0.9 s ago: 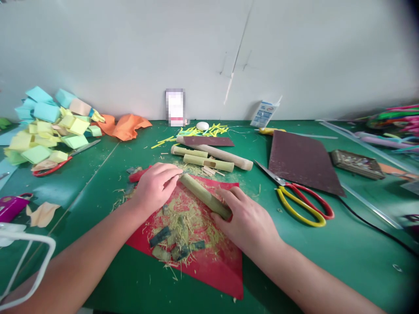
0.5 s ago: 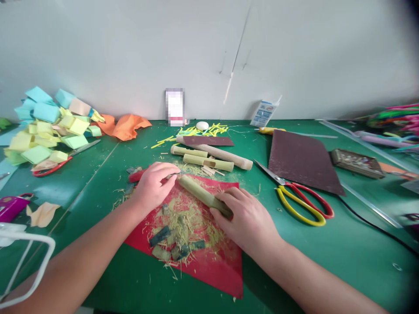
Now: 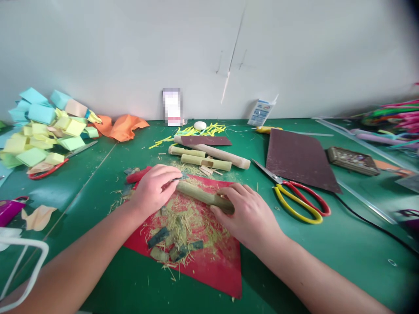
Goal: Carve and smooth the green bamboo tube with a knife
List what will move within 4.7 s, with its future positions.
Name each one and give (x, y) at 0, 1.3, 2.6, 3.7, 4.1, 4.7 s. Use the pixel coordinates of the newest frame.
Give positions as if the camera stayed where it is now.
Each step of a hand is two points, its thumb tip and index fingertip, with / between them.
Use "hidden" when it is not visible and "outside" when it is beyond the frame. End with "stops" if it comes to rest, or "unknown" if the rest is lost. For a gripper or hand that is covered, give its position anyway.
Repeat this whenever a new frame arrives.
green bamboo tube: (204, 195) (203, 204) (206, 197) (207, 198) stops
small piece of sandpaper: (177, 181) (178, 180) (179, 181) (175, 172) (176, 172) (188, 181)
left hand: (178, 180)/(184, 175) (178, 182)/(186, 177) (177, 182)/(186, 176) (173, 168)/(176, 167) (173, 168)/(176, 168) (182, 186)/(193, 181)
right hand: (217, 205)/(218, 197) (216, 210)/(217, 199) (217, 209)/(215, 201) (215, 211)/(220, 210) stops

